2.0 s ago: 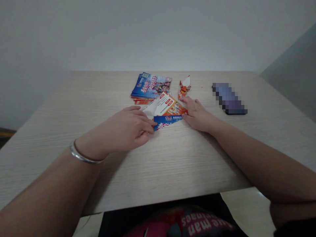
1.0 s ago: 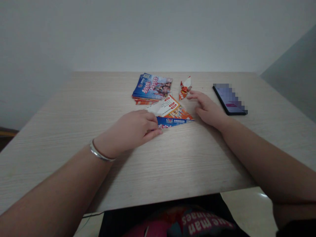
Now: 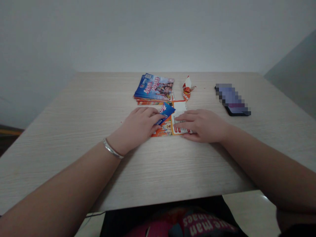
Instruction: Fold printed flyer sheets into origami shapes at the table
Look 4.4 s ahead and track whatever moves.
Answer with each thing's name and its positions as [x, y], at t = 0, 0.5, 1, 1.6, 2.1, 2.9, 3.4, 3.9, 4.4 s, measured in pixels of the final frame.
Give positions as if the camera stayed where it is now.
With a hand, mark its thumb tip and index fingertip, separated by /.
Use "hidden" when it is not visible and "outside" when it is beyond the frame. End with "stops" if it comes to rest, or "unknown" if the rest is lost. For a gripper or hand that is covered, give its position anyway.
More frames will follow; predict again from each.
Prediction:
partly folded printed flyer sheet: [171, 119] [175, 120] [178, 119] [179, 119] [181, 118] [176, 119] [177, 117] stops
left hand: [160, 125]/[163, 117] [166, 134]/[173, 121] [166, 128]/[165, 128] [164, 130]/[169, 126] [165, 139]/[170, 126] stops
right hand: [182, 134]/[175, 128] [177, 135]/[180, 135] [182, 118]/[184, 123] [178, 122]/[180, 123] [182, 120]/[184, 122] [175, 121]/[179, 120] [176, 119]/[179, 119] stops

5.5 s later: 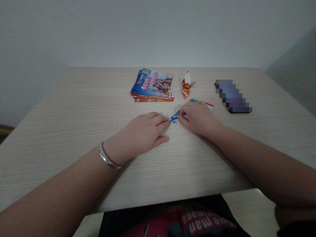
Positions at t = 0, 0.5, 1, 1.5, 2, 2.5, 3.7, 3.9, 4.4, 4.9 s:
partly folded printed flyer sheet: [181, 114] [181, 114] [181, 115] [181, 114] [183, 108] stops
left hand: [167, 139]/[169, 125] [165, 135]/[165, 126] [165, 136]/[167, 125] [167, 129]/[164, 124] [173, 145]/[173, 125] [174, 146]/[174, 126] [175, 145]/[177, 124] [173, 145]/[176, 126] [171, 141]/[172, 133] [173, 141]/[171, 137]
right hand: [179, 115]/[182, 117] [180, 116]/[182, 118] [179, 116]/[182, 117] [180, 116]/[183, 118] [185, 109]/[188, 102] [187, 108]/[185, 101] [179, 118]/[185, 114] [179, 119]/[185, 115] [175, 123]/[186, 112] [178, 122]/[185, 108]

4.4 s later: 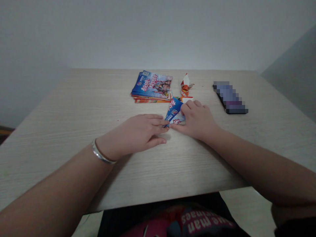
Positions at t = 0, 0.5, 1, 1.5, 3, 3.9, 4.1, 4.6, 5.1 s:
partly folded printed flyer sheet: [177, 111] [177, 110] [176, 111] [178, 110] [183, 105] [180, 109] [181, 109] [176, 108] [176, 109]
left hand: [165, 141]/[168, 134] [167, 141]/[167, 137] [169, 143]/[169, 130] [169, 142]/[170, 131] [159, 127]/[161, 123] [160, 125]/[163, 119] [160, 125]/[162, 121] [165, 136]/[170, 122] [164, 132]/[169, 122]
right hand: [170, 125]/[182, 114] [174, 124]/[181, 110] [176, 122]/[181, 107] [188, 114]/[190, 103] [175, 127]/[167, 124] [188, 121]/[179, 122] [192, 120]/[188, 122] [188, 121]/[181, 123] [197, 117]/[189, 122]

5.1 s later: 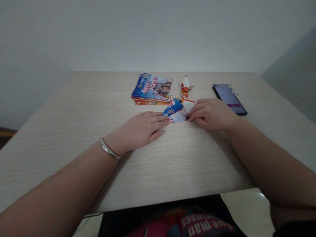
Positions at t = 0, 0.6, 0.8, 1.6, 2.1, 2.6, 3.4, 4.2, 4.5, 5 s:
partly folded printed flyer sheet: [176, 111] [172, 116] [170, 121] [168, 124] [171, 122] [168, 114] [167, 112] [171, 121] [170, 115] [171, 116]
left hand: [164, 133]/[169, 123] [165, 133]/[171, 129] [167, 134]/[170, 115] [153, 127]/[164, 123] [152, 121]/[151, 121] [157, 123]/[151, 128] [157, 120]/[153, 113] [160, 133]/[160, 127] [159, 132]/[161, 128] [166, 136]/[169, 128]
right hand: [196, 118]/[189, 123] [184, 114]/[182, 109] [178, 124]/[177, 115] [186, 127]/[183, 126] [193, 122]/[191, 121] [189, 121]/[188, 121] [185, 124]/[180, 116] [191, 122]/[187, 123] [190, 117]/[186, 118] [189, 113]/[180, 110]

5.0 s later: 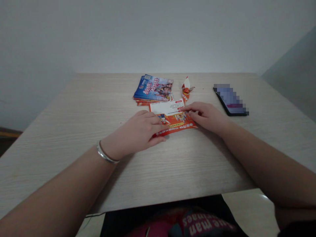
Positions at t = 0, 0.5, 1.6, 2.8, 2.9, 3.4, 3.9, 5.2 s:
left hand: [166, 137]/[169, 129] [159, 136]/[159, 121] [162, 131]/[162, 127] [163, 147]/[166, 127] [164, 149]/[165, 128] [165, 144]/[167, 126] [165, 144]/[164, 126] [160, 143]/[158, 126]
right hand: [188, 115]/[180, 112] [185, 122]/[178, 114] [182, 131]/[182, 130] [178, 121]/[181, 121] [178, 121]/[181, 121] [181, 121]/[186, 122] stops

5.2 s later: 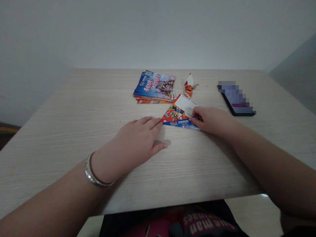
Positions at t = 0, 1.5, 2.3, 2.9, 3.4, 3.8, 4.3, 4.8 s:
left hand: [166, 144]/[163, 125] [171, 142]/[170, 127] [179, 157]/[181, 129] [177, 151]/[178, 129] [174, 148]/[171, 139] [176, 143]/[174, 137] [176, 141]/[176, 136] [175, 145]/[173, 134]
right hand: [189, 118]/[194, 120] [189, 119]/[194, 119] [189, 119]/[187, 119] [183, 119]/[190, 114] [175, 124]/[190, 115] [178, 121]/[188, 112] [192, 113]/[197, 110] [194, 112]/[197, 108]

